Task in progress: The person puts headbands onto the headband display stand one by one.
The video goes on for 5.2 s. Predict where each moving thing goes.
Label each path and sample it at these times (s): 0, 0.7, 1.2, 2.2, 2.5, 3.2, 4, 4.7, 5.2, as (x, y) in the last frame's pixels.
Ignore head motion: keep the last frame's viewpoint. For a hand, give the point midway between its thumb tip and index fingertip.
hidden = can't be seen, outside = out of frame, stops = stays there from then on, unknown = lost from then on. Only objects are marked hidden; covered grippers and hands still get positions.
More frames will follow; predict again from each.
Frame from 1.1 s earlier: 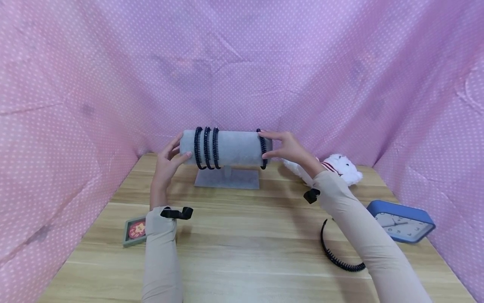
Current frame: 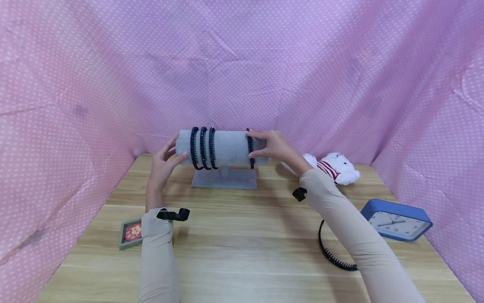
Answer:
black toothed headband: (251, 148) (242, 148) (236, 148) (230, 148) (228, 148) (225, 148) stops
right hand: (245, 144) (236, 143) (230, 142) (223, 140) (222, 140) stops

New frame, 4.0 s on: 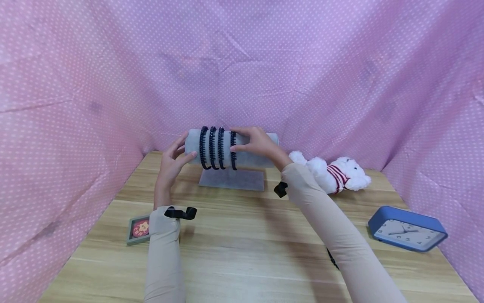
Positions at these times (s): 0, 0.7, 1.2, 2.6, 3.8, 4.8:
black toothed headband: (335, 264) (335, 264) (335, 264) (335, 264) (336, 266) (299, 264)
right hand: (227, 139) (227, 138) (229, 140) (310, 222) (311, 235) (289, 227)

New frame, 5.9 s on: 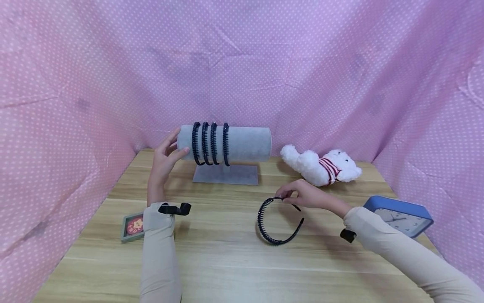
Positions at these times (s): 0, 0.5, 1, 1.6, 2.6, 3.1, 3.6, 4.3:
black toothed headband: (262, 227) (258, 208) (262, 186) (261, 165) (256, 145) (249, 140) stops
right hand: (279, 201) (282, 191) (291, 173) (291, 156) (286, 139) (279, 135) (274, 135) (272, 132)

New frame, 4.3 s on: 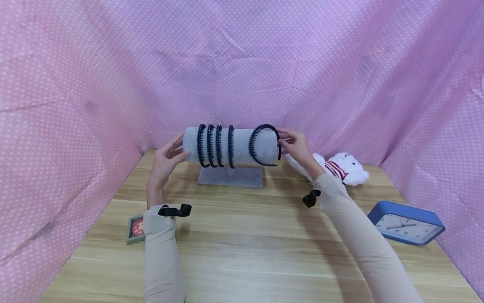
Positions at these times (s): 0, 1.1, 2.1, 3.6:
black toothed headband: (252, 141) (253, 142) (261, 143) (265, 145)
right hand: (277, 134) (267, 134) (264, 138) (263, 141)

